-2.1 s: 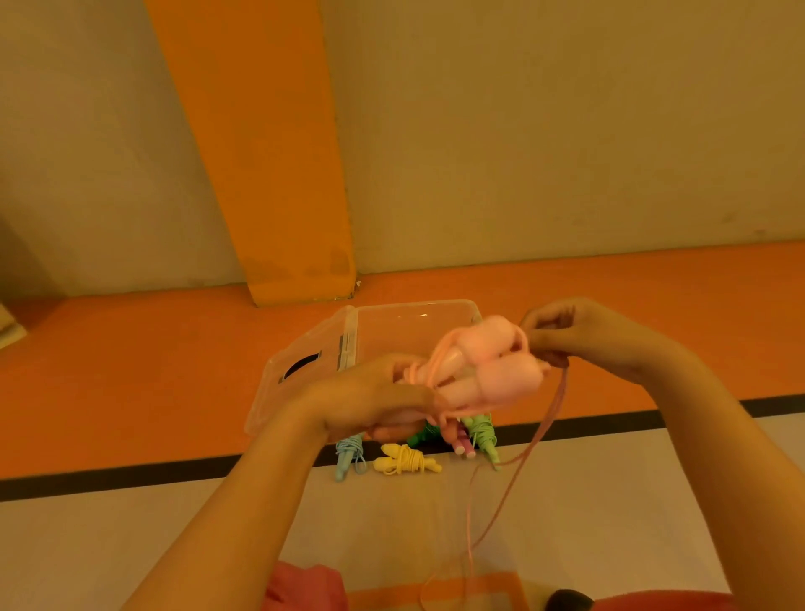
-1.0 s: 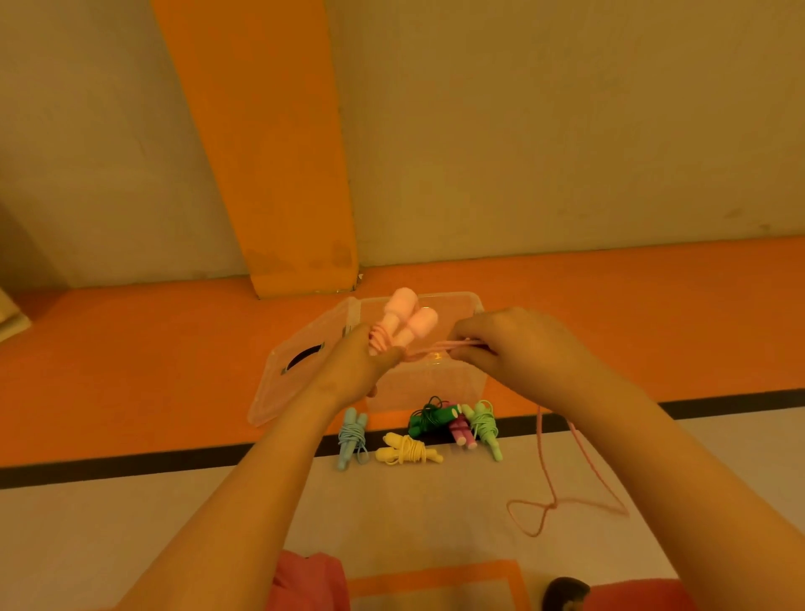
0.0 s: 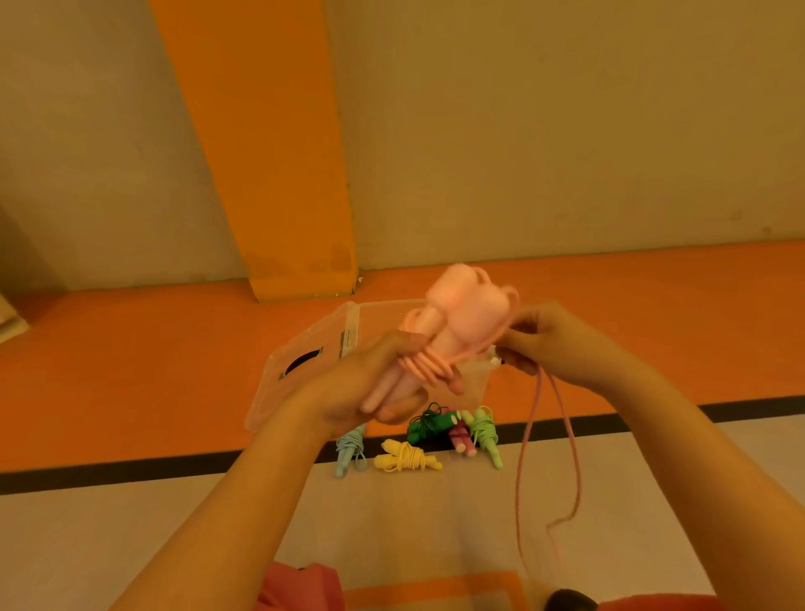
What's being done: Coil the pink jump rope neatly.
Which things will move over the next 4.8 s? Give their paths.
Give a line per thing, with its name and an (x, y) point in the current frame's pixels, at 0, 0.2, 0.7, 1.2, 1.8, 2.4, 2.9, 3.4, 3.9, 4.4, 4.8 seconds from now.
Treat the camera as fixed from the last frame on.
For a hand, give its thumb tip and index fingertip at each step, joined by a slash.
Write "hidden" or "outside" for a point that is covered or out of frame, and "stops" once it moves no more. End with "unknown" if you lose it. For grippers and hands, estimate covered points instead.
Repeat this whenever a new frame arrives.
pink jump rope: (443, 340) (421, 321) (401, 322) (453, 404) (480, 410) (392, 316) (468, 431) (458, 396) (397, 315) (437, 386) (472, 451)
left hand: (437, 340)/(456, 376) (408, 315)/(427, 323) (397, 320)/(398, 322) (465, 419)/(471, 389) (484, 429)/(490, 423) (385, 308)/(389, 308) (491, 446)/(476, 436) (468, 383)/(473, 407) (390, 296)/(408, 314) (458, 421)/(449, 369) (493, 434)/(481, 438)
right hand: (484, 334)/(482, 354) (463, 338)/(469, 357) (464, 347)/(474, 360) (454, 387)/(456, 382) (480, 360)/(500, 368) (493, 355)/(505, 381) (456, 386)/(461, 390) (488, 354)/(487, 362) (479, 353)/(483, 364) (450, 374)/(449, 365) (446, 413)/(451, 395)

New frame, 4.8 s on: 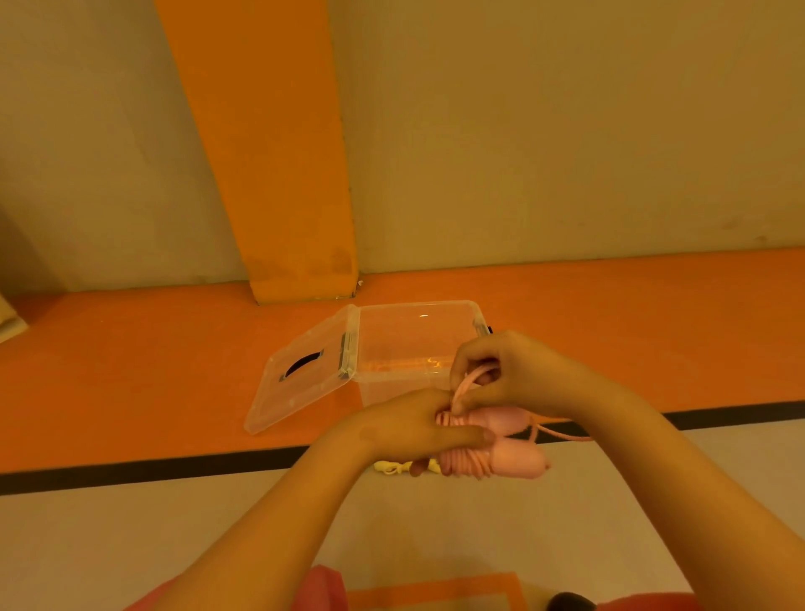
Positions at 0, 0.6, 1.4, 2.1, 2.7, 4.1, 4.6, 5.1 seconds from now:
pink jump rope: (475, 450) (433, 325) (400, 325) (435, 339) (439, 336) (444, 337) stops
left hand: (496, 433)/(484, 437) (426, 308)/(435, 309) (396, 314)/(393, 320) (423, 315)/(462, 360) (432, 320)/(453, 346) (444, 332)/(448, 329) (442, 320)/(447, 322) (444, 318)/(452, 330)
right hand: (450, 412)/(455, 395) (482, 339)/(486, 354) (487, 330)/(507, 335) (503, 285)/(504, 311) (484, 281)/(463, 323) (472, 303)/(461, 327) (473, 299)/(464, 308) (469, 306)/(465, 291)

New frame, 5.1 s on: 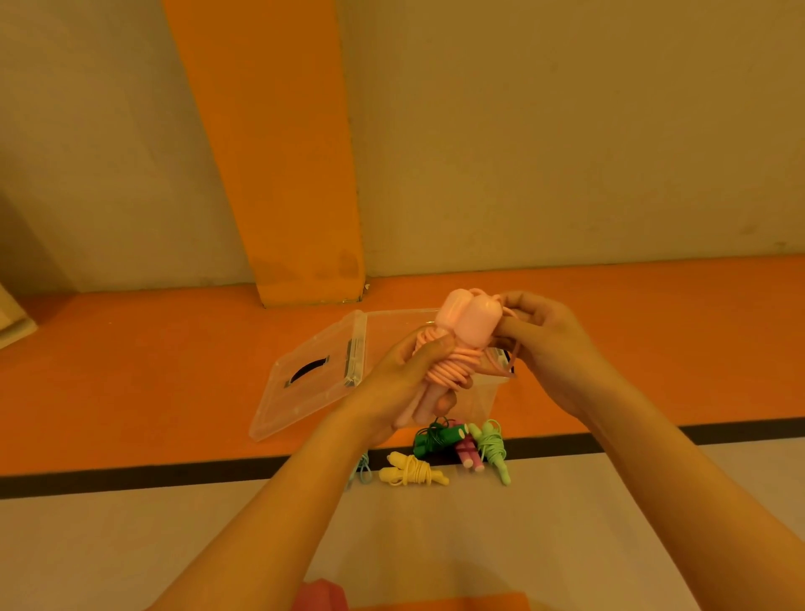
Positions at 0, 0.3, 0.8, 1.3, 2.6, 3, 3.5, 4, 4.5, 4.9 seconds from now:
pink jump rope: (457, 353) (455, 355) (454, 342) (455, 312) (444, 298) (445, 316) (450, 328) (442, 319) (444, 316) (439, 323)
left hand: (455, 337)/(464, 347) (451, 338)/(466, 357) (450, 322)/(466, 342) (450, 293)/(459, 307) (434, 278)/(442, 299) (435, 298)/(440, 311) (440, 311)/(445, 324) (432, 304)/(436, 305) (441, 307)/(437, 296) (447, 313)/(429, 304)
right hand: (481, 323)/(478, 307) (479, 323)/(478, 302) (476, 300)/(485, 276) (478, 274)/(490, 256) (463, 254)/(466, 249) (468, 294)/(482, 271) (471, 307)/(491, 291) (465, 296)/(467, 282) (480, 292)/(473, 280) (488, 309)/(486, 306)

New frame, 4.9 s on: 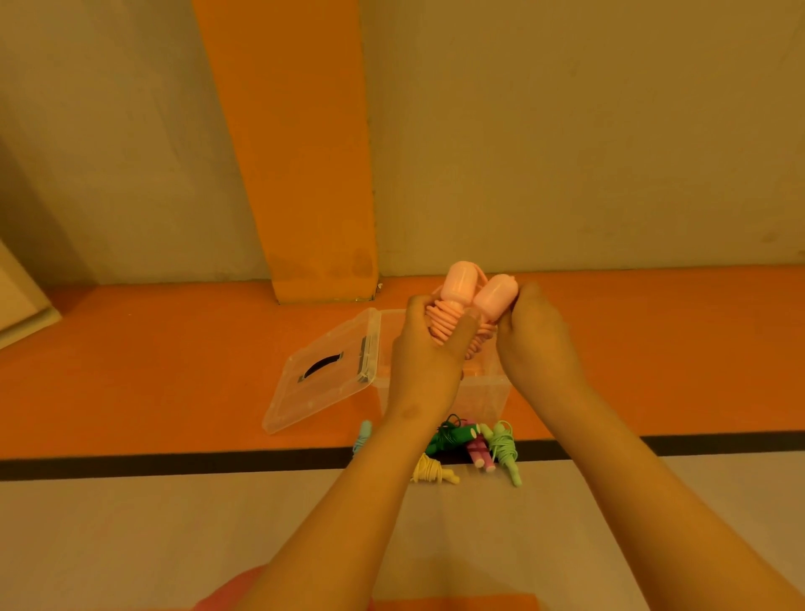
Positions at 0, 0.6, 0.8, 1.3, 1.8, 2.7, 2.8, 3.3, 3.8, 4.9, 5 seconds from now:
pink jump rope: (462, 317) (449, 315) (449, 312) (388, 322) (390, 332) (456, 314) (458, 314) (460, 314) (471, 317) (461, 342) (460, 340)
left hand: (471, 307)/(452, 298) (454, 304)/(432, 297) (444, 297)/(427, 297) (383, 307)/(386, 318) (391, 323)/(389, 337) (459, 313)/(450, 297) (453, 314)/(455, 300) (456, 312)/(462, 311) (466, 312)/(467, 312) (462, 340)/(465, 339) (468, 337)/(466, 339)
right hand: (510, 306)/(507, 302) (489, 305)/(487, 318) (500, 296)/(490, 312) (480, 316)/(476, 324) (465, 305)/(448, 320) (478, 301)/(484, 284) (475, 301)/(472, 285) (465, 321)/(464, 296) (492, 311)/(491, 294) (479, 352)/(471, 330) (482, 346)/(471, 328)

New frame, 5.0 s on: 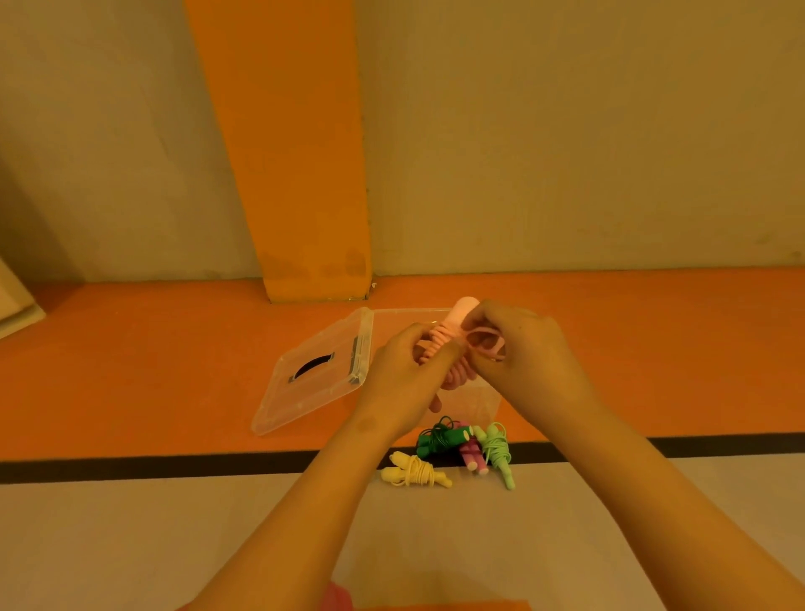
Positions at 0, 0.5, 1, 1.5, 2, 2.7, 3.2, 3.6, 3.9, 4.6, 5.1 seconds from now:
pink jump rope: (450, 341) (451, 335) (449, 355) (455, 375) (461, 357) (460, 335) (444, 302) (434, 305) (435, 298) (444, 312) (448, 308)
left hand: (459, 338)/(457, 340) (459, 332)/(459, 331) (457, 349)/(449, 355) (465, 373)/(455, 382) (469, 352)/(461, 360) (458, 330)/(456, 324) (453, 299)/(444, 293) (437, 299)/(433, 306) (441, 294)/(433, 300) (445, 296)/(438, 292) (447, 290)/(442, 289)
right hand: (474, 348)/(462, 329) (468, 339)/(460, 313) (474, 365)/(475, 357) (473, 381)/(476, 367) (478, 355)/(474, 336) (469, 340)/(488, 324) (459, 308)/(459, 290) (447, 306)/(455, 305) (445, 301)/(448, 292) (453, 311)/(469, 301) (456, 307)/(457, 297)

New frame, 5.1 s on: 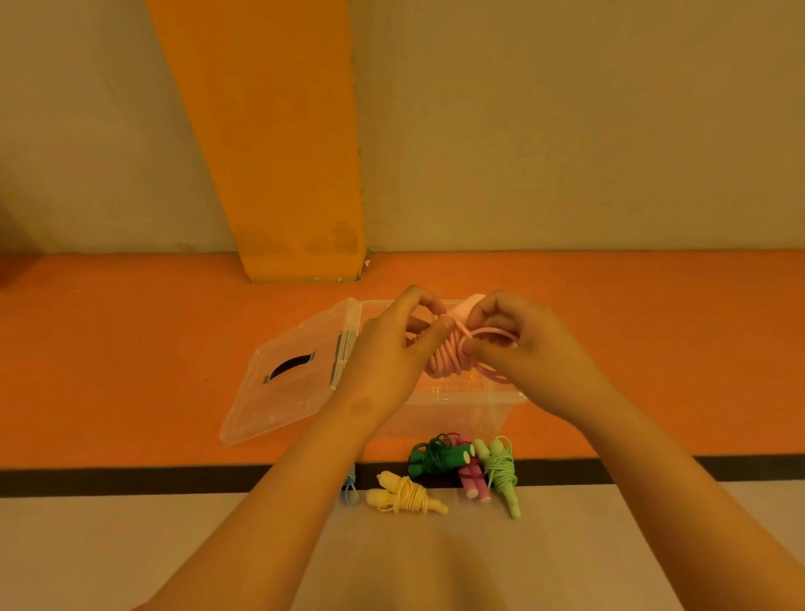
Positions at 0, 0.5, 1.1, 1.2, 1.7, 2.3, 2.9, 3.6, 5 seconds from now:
pink jump rope: (452, 344) (453, 344) (448, 338) (441, 335) (456, 344) (463, 354) (487, 418) (465, 471) (466, 451)
left hand: (452, 317)/(445, 313) (445, 316)/(457, 303) (436, 306)/(445, 302) (428, 302)/(437, 298) (445, 312)/(451, 309) (458, 321)/(460, 316) (484, 377)/(490, 366) (483, 458)/(462, 418) (483, 439)/(475, 419)
right hand: (464, 343)/(466, 329) (465, 340)/(471, 326) (461, 338)/(459, 305) (454, 356)/(454, 306) (485, 338)/(469, 332) (470, 360)/(471, 343) (511, 415)/(504, 383) (489, 450)/(483, 426) (494, 463)/(506, 464)

